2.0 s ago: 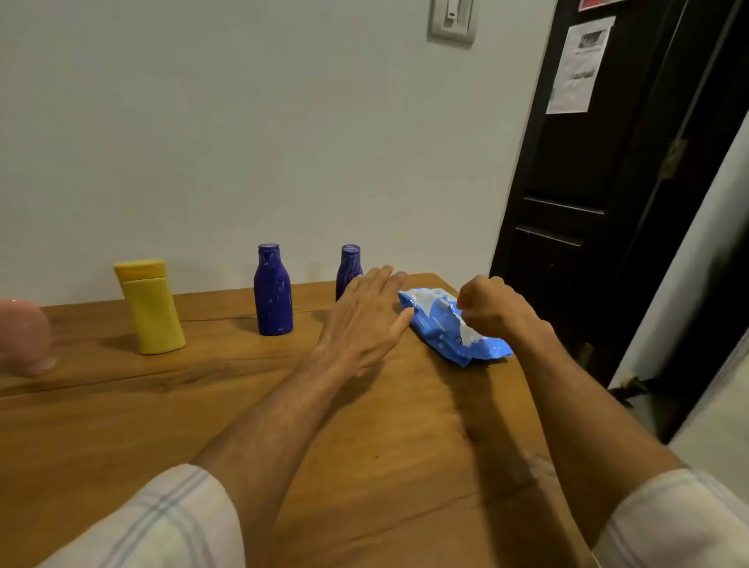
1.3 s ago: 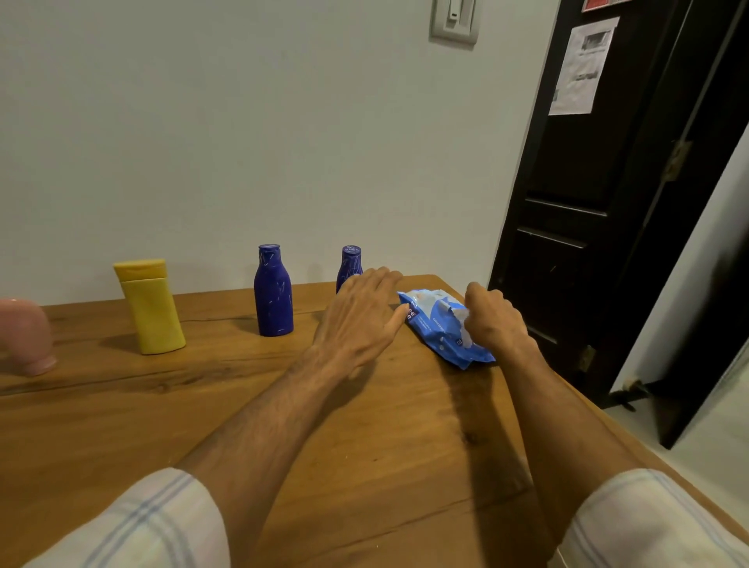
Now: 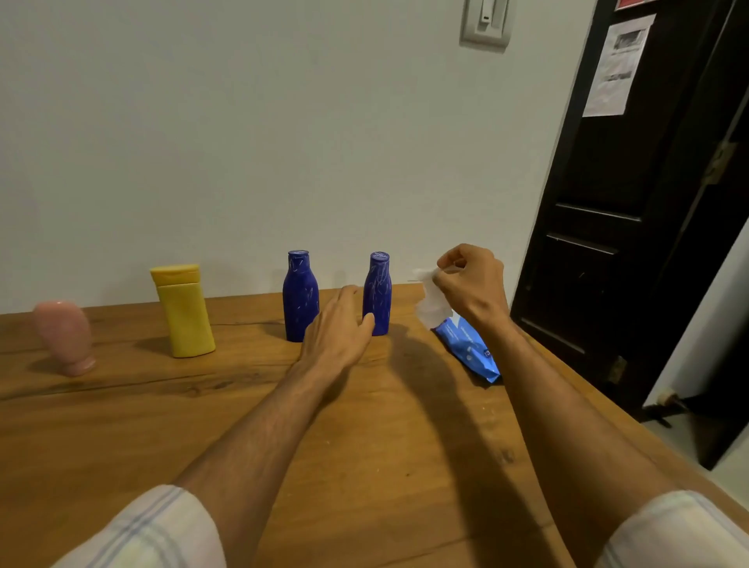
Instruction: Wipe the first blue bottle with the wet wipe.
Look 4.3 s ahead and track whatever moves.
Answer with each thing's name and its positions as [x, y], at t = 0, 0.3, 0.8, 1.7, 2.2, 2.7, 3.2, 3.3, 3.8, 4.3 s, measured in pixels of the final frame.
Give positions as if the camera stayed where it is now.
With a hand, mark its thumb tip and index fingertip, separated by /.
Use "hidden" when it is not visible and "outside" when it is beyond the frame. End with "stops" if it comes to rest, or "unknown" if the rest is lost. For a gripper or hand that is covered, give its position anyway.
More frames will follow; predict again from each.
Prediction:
white wet wipe: [432, 300] [427, 315] [411, 321] [397, 320] [325, 357] [185, 517] [149, 527] [148, 514] [149, 534] outside
blue plastic bottle: [378, 294] [378, 294] [379, 287] [364, 287] [146, 462] hidden hidden hidden hidden hidden
left hand: [367, 311]/[354, 283] [374, 320]/[351, 283] [381, 319]/[364, 287] [373, 301]/[355, 293] [266, 315]/[296, 328] [129, 437]/[198, 412] [80, 432]/[166, 398] [78, 433]/[171, 403] [93, 441]/[186, 408] [125, 452]/[222, 429]
right hand: [440, 272]/[439, 266] [436, 290]/[438, 275] [426, 295]/[429, 292] [413, 286]/[410, 288] [331, 297]/[327, 310] [167, 467]/[162, 456] [132, 517]/[127, 464] [129, 526]/[121, 480] [130, 552]/[104, 505] outside/[83, 555]

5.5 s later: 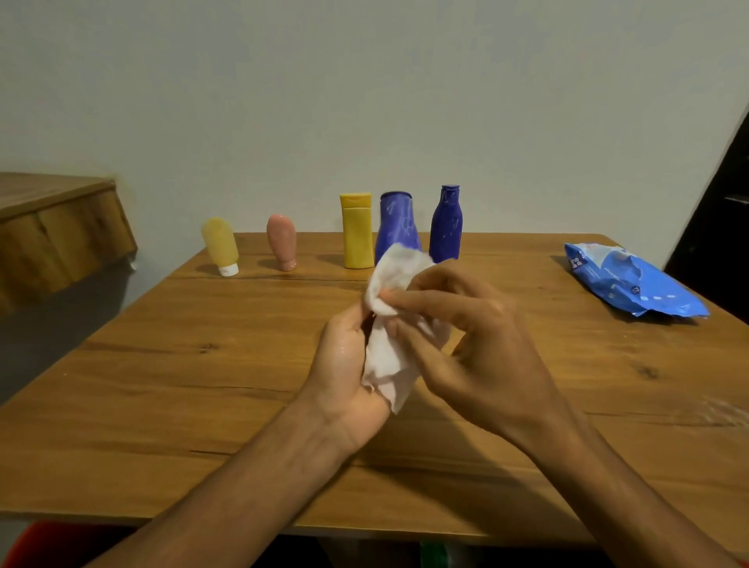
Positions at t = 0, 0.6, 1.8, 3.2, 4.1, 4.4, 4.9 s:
white wet wipe: [394, 322] [401, 322] [426, 307] [445, 289] [431, 296] [453, 278] [476, 259]
blue plastic bottle: [397, 237] [387, 257] [401, 267] [426, 285] [431, 293] [438, 303] [449, 311]
left hand: [392, 287]/[432, 284] [369, 272]/[415, 273] [381, 276]/[421, 271] [404, 289]/[440, 281] [417, 298]/[445, 292] [424, 300]/[456, 296] [432, 301]/[465, 299]
right hand: [392, 321]/[380, 290] [408, 315]/[394, 291] [436, 278]/[436, 257] [447, 277]/[446, 240] [433, 299]/[424, 264] [452, 271]/[455, 239] [481, 247]/[480, 222]

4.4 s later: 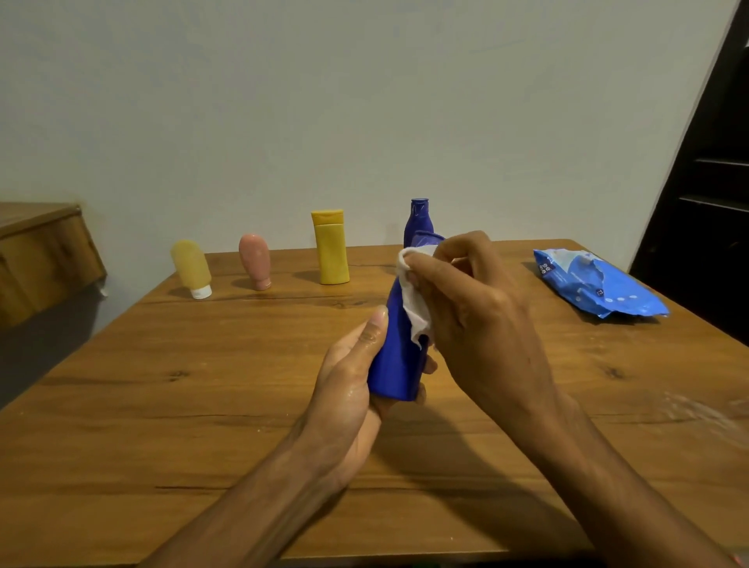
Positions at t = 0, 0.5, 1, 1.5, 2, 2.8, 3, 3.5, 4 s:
white wet wipe: [414, 293] [436, 273] [421, 289] [445, 272] [443, 279] [427, 308] [434, 298] [403, 307] [400, 324]
blue plastic bottle: [401, 319] [413, 326] [399, 308] [411, 325] [413, 330] [393, 307] [396, 309] [377, 294] [371, 296]
left hand: [387, 316]/[420, 311] [395, 317]/[430, 313] [378, 304]/[430, 296] [392, 311]/[443, 310] [394, 321]/[437, 319] [374, 300]/[418, 289] [376, 302]/[423, 293] [359, 292]/[397, 280] [352, 299]/[384, 289]
right hand: [412, 286]/[415, 254] [439, 262]/[438, 237] [427, 272]/[425, 243] [454, 243]/[454, 221] [450, 251]/[446, 230] [423, 278]/[417, 256] [436, 265]/[433, 244] [400, 305]/[393, 280] [393, 313]/[385, 291]

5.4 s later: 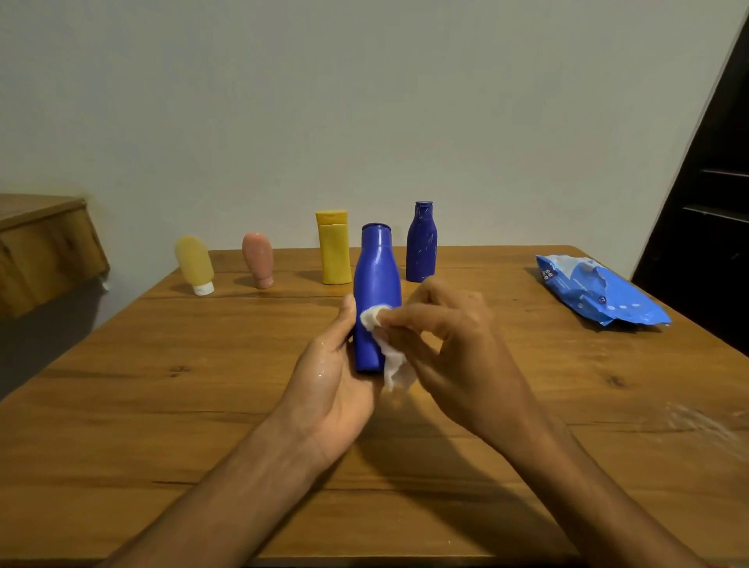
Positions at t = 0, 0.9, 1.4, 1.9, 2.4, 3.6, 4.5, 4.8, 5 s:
white wet wipe: [387, 343] [390, 354] [416, 308] [377, 349] [377, 341] [401, 336] [403, 330] [407, 336] [401, 336]
blue plastic bottle: [376, 296] [386, 301] [408, 331] [370, 286] [362, 285] [365, 285] [362, 295] [372, 290] [378, 290]
left hand: [353, 299]/[391, 302] [365, 309]/[399, 305] [391, 325]/[418, 316] [349, 289]/[394, 298] [340, 285]/[382, 293] [347, 280]/[370, 276] [333, 269]/[376, 279] [334, 273]/[374, 287] [340, 283]/[380, 285]
right hand: [379, 332]/[368, 317] [382, 338]/[374, 316] [411, 298]/[401, 276] [378, 339]/[364, 315] [377, 337]/[363, 308] [392, 338]/[379, 309] [394, 324]/[384, 297] [395, 336]/[385, 305] [392, 333]/[379, 305]

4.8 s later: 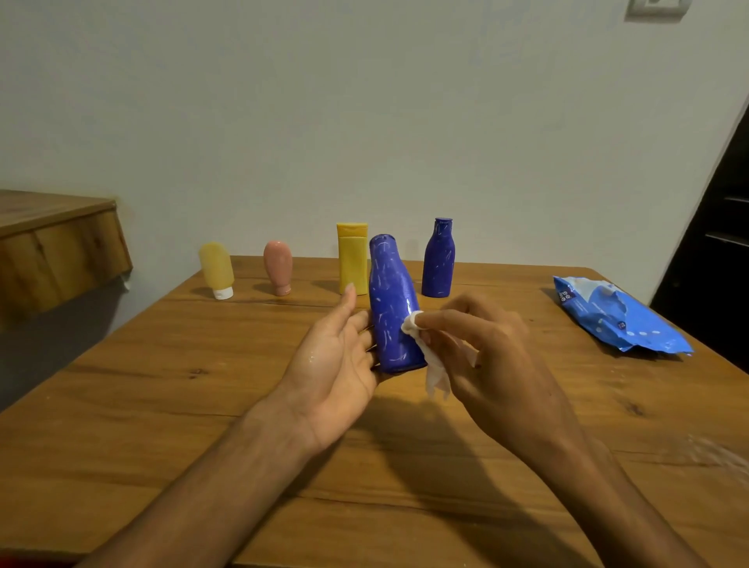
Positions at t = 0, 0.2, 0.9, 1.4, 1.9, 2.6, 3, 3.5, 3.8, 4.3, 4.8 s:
white wet wipe: [428, 353] [424, 353] [424, 347] [405, 358] [398, 343] [401, 339] [399, 339] [381, 359] [395, 342] [406, 328] [401, 314]
blue plastic bottle: [393, 305] [399, 305] [395, 295] [387, 294] [391, 294] [401, 307] [396, 302] [388, 301] [398, 306] [405, 301] [412, 313]
left hand: [359, 287]/[394, 301] [364, 297]/[401, 300] [375, 298]/[408, 296] [366, 296]/[408, 300] [369, 298]/[417, 308] [379, 318]/[417, 323] [376, 311]/[419, 314] [370, 303]/[414, 315] [380, 311]/[421, 316] [367, 307]/[419, 306] [389, 315]/[429, 312]
right hand: [416, 352]/[407, 321] [416, 350]/[401, 320] [425, 334]/[407, 310] [402, 350]/[389, 330] [390, 360]/[391, 323] [402, 344]/[399, 320] [400, 346]/[396, 319] [380, 377]/[375, 352] [396, 361]/[390, 330] [413, 342]/[406, 304] [408, 360]/[402, 315]

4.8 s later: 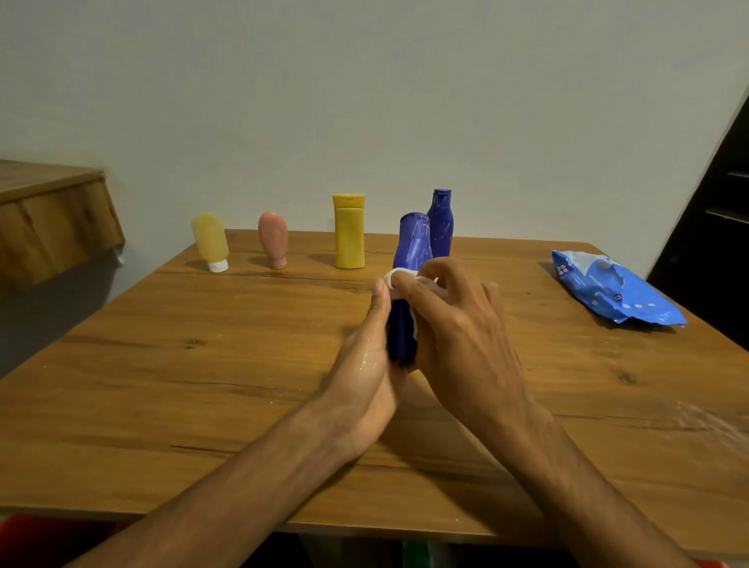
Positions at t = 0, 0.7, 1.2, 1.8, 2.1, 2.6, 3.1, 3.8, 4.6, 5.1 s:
white wet wipe: [398, 282] [398, 305] [387, 316] [386, 324] [400, 308] [417, 297] [409, 298] [441, 262] [444, 263] [444, 268]
blue plastic bottle: [408, 281] [390, 268] [383, 267] [381, 263] [381, 262] [399, 276] [409, 292] [423, 310] [425, 316] [419, 306]
left hand: [385, 282]/[426, 281] [369, 273]/[413, 278] [367, 270]/[415, 282] [362, 266]/[413, 275] [362, 268]/[405, 271] [379, 285]/[417, 278] [391, 296]/[420, 287] [406, 305]/[431, 306] [410, 309]/[432, 309] [402, 301]/[439, 304]
right hand: [404, 328]/[399, 283] [401, 317]/[394, 291] [386, 329]/[381, 300] [396, 336]/[381, 314] [403, 308]/[393, 280] [419, 293]/[414, 267] [408, 312]/[406, 280] [448, 289]/[441, 248] [446, 297]/[442, 259] [447, 281]/[444, 251]

